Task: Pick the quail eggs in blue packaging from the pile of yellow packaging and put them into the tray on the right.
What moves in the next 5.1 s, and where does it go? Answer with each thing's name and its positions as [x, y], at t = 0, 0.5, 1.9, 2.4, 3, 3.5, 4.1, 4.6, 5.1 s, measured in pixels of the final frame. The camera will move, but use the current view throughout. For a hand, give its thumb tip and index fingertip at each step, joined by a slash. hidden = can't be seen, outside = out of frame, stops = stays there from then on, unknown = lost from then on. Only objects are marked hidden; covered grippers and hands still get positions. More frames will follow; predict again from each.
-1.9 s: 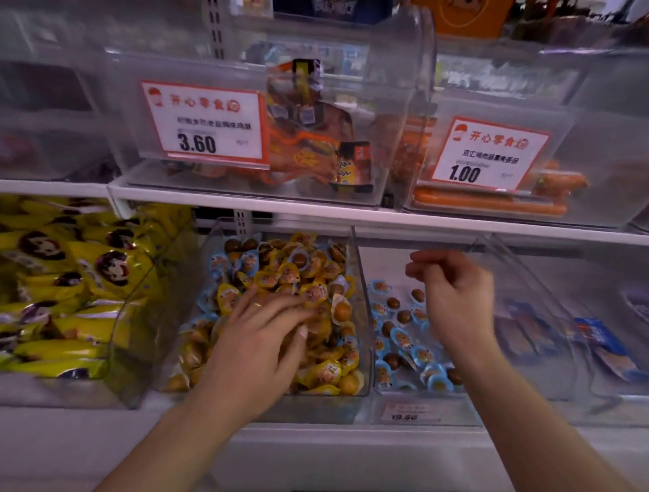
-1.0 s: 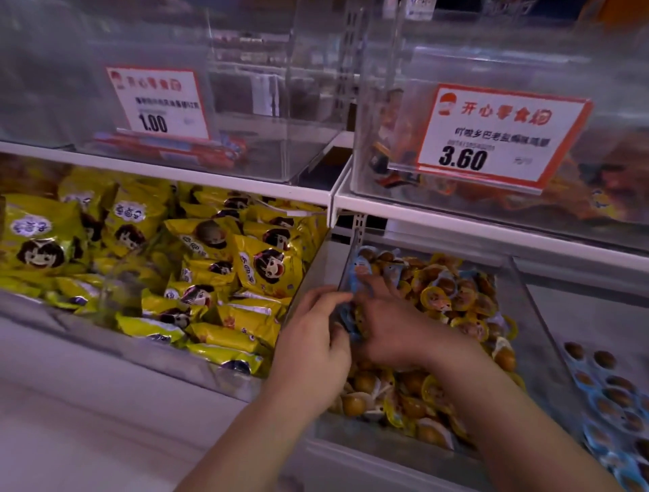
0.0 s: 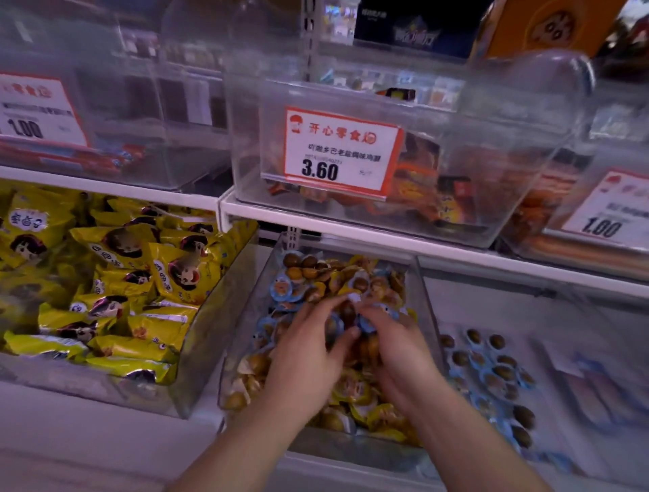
handful of blue-wrapped quail eggs: [371, 315] [365, 316] [462, 308] hidden hidden hidden hidden hidden hidden
blue-wrapped quail egg: hidden hidden hidden hidden [282, 288] [213, 307] [221, 314] [235, 306] hidden
left hand: [361, 328]/[353, 294] [346, 340]/[341, 316] [432, 335]/[407, 280] [320, 331]/[330, 311] [286, 280]/[295, 278] [212, 296]/[233, 293] [222, 308]/[239, 302] [233, 302]/[252, 295] [227, 302]/[248, 297]
right hand: [358, 302]/[354, 304] [358, 311]/[347, 294] [454, 283]/[445, 287] [516, 311]/[494, 301] [343, 337]/[329, 307] [286, 334]/[281, 292] [283, 327]/[265, 299] [271, 320]/[268, 307] [274, 325]/[267, 307]

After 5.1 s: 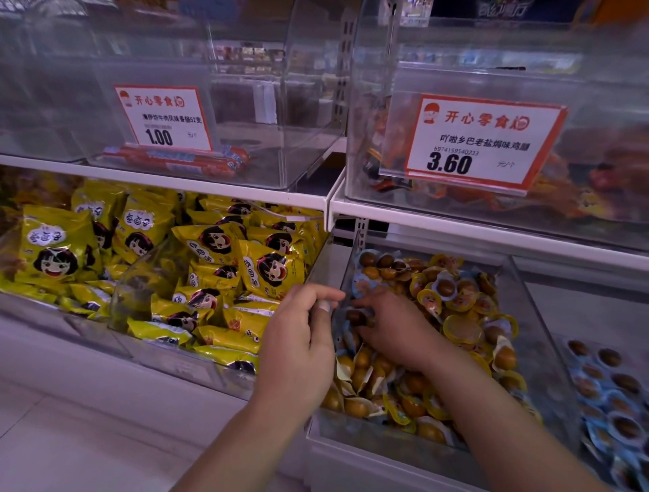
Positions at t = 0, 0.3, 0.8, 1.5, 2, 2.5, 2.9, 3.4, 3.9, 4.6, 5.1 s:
handful of blue-wrapped quail eggs: [358, 315] [406, 282] [542, 317] hidden hidden hidden hidden hidden hidden hidden hidden
handful of blue-wrapped quail eggs: hidden hidden hidden hidden hidden [400, 328] [402, 320] [406, 310] [409, 299] [495, 321] [489, 338]
blue-wrapped quail egg: hidden hidden hidden hidden hidden hidden hidden hidden hidden [441, 335] [455, 312]
left hand: [321, 300]/[343, 296] [339, 289]/[359, 280] [554, 348]/[522, 279] [467, 328]/[471, 317] [328, 348]/[349, 321] [329, 346]/[351, 321] [333, 345]/[352, 314] [336, 346]/[355, 317] [352, 330]/[368, 306] [445, 347]/[431, 311] [464, 316]/[468, 285]
right hand: [355, 324]/[346, 305] [389, 288]/[388, 275] [523, 312]/[498, 308] outside [365, 363]/[353, 337] [381, 327]/[377, 331] [331, 358]/[338, 316] [342, 374]/[347, 340] [368, 308]/[384, 299] [485, 296]/[466, 289] [473, 297]/[453, 309]

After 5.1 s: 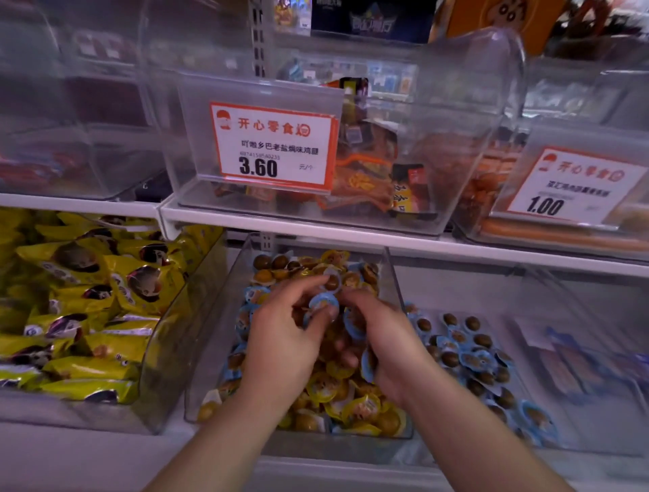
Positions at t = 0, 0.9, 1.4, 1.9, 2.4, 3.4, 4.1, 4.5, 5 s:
handful of blue-wrapped quail eggs: hidden hidden hidden [384, 319] [350, 314] [285, 304] [320, 308] [329, 296] [351, 295]
blue-wrapped quail egg: hidden hidden hidden hidden [262, 295] hidden [268, 318] [289, 311] [321, 300]
left hand: [332, 308]/[330, 279] [379, 364]/[373, 343] [372, 293]/[365, 258] [326, 316]/[320, 302] [254, 288]/[270, 300] [247, 307]/[255, 305] [259, 298]/[275, 283] [297, 297]/[285, 280] [372, 312]/[350, 263]
right hand: [340, 290]/[327, 303] [473, 286]/[457, 291] [381, 324]/[369, 299] [384, 321]/[373, 303] [320, 276]/[343, 267] [305, 285]/[280, 296] [313, 325]/[317, 290] [328, 296]/[339, 294] [358, 269]/[318, 278]

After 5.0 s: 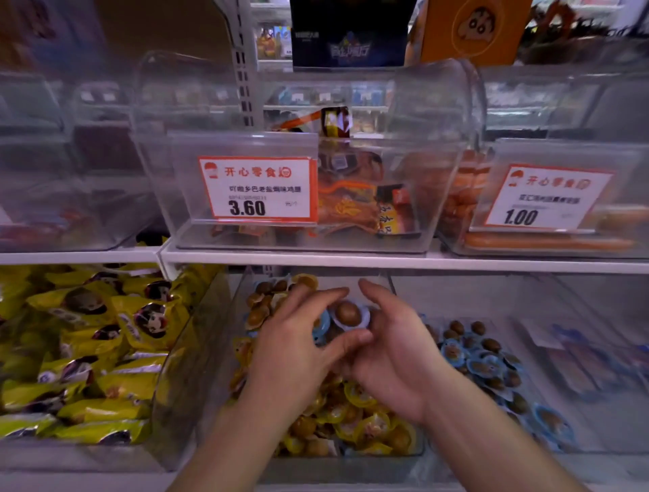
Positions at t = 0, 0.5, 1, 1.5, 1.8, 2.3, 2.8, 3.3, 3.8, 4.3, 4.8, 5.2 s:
handful of blue-wrapped quail eggs: [350, 315] [467, 351] hidden hidden hidden hidden hidden hidden hidden hidden hidden hidden
handful of blue-wrapped quail eggs: hidden hidden hidden hidden hidden [332, 327] [329, 319] [346, 317] [465, 344] [467, 343] [485, 349] hidden
blue-wrapped quail egg: hidden hidden hidden hidden hidden [272, 332] [279, 330] [290, 314] hidden hidden hidden hidden
left hand: [371, 332]/[346, 284] [502, 364]/[469, 289] [404, 347]/[398, 327] [267, 374]/[283, 349] [301, 355]/[300, 337] [282, 334]/[281, 301] [288, 326]/[291, 308] [295, 315]/[292, 294] [369, 328]/[371, 310] [393, 313]/[390, 301] [438, 326]/[430, 305] [392, 337]/[396, 321]
right hand: [355, 289]/[317, 301] [459, 312]/[439, 310] [526, 343]/[517, 341] [369, 350]/[353, 334] [321, 345]/[322, 303] [317, 338]/[309, 322] [320, 323]/[319, 306] [340, 295]/[327, 303] [445, 336]/[440, 327] [457, 331]/[447, 326] [484, 328]/[476, 330] [503, 310]/[488, 307]

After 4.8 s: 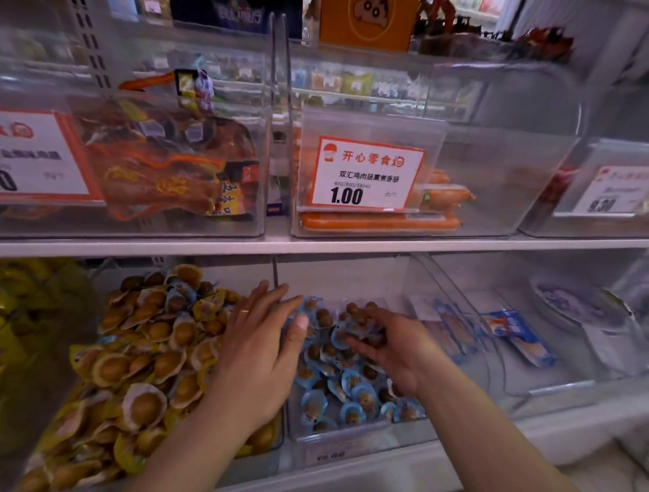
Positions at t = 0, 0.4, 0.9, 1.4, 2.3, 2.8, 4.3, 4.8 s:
blue-wrapped quail egg: hidden hidden hidden hidden [164, 391] [108, 344] [61, 378] [65, 383]
left hand: [299, 313]/[304, 291] [250, 329]/[265, 311] [96, 405]/[110, 395] [130, 403]/[137, 387] [171, 385]/[159, 376] [106, 327]/[108, 322] [72, 329]/[104, 337] [76, 332]/[108, 342]
right hand: [361, 309]/[354, 312] [380, 290]/[369, 289] [154, 416]/[125, 419] [170, 381]/[164, 343] [186, 381]/[182, 372] [166, 330]/[170, 334] [146, 390]/[149, 376] [117, 465]/[135, 420]

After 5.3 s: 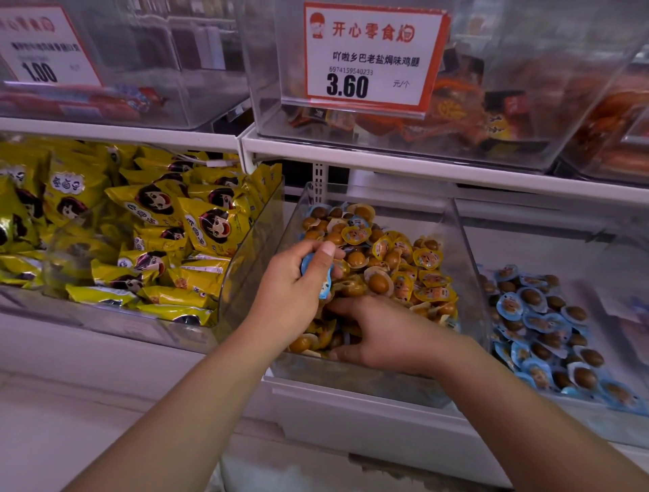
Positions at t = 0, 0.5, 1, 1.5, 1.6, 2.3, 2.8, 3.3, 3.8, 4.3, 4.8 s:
blue-wrapped quail egg: [317, 275] [315, 273] [317, 274] [376, 249] [399, 252] hidden hidden hidden hidden hidden hidden
blue-wrapped quail egg: hidden hidden hidden hidden hidden hidden [313, 256] [310, 260] [310, 260] [348, 236] [371, 264]
left hand: [329, 242]/[345, 255] [327, 237]/[344, 251] [326, 240]/[344, 252] [390, 238]/[396, 217] [413, 247]/[411, 215] [361, 264]/[347, 247] [417, 331]/[414, 282] [275, 278]/[294, 272] [262, 266]/[281, 259] [298, 258]/[317, 244] [381, 267]/[381, 245]
right hand: [325, 352]/[314, 307] [348, 327]/[333, 316] [340, 312]/[335, 298] [387, 245]/[355, 254] [404, 230]/[367, 238] [557, 236]/[524, 246] [422, 243]/[407, 231] [304, 264]/[306, 230] [302, 269]/[300, 247] [345, 224]/[345, 226] [378, 254]/[357, 260]

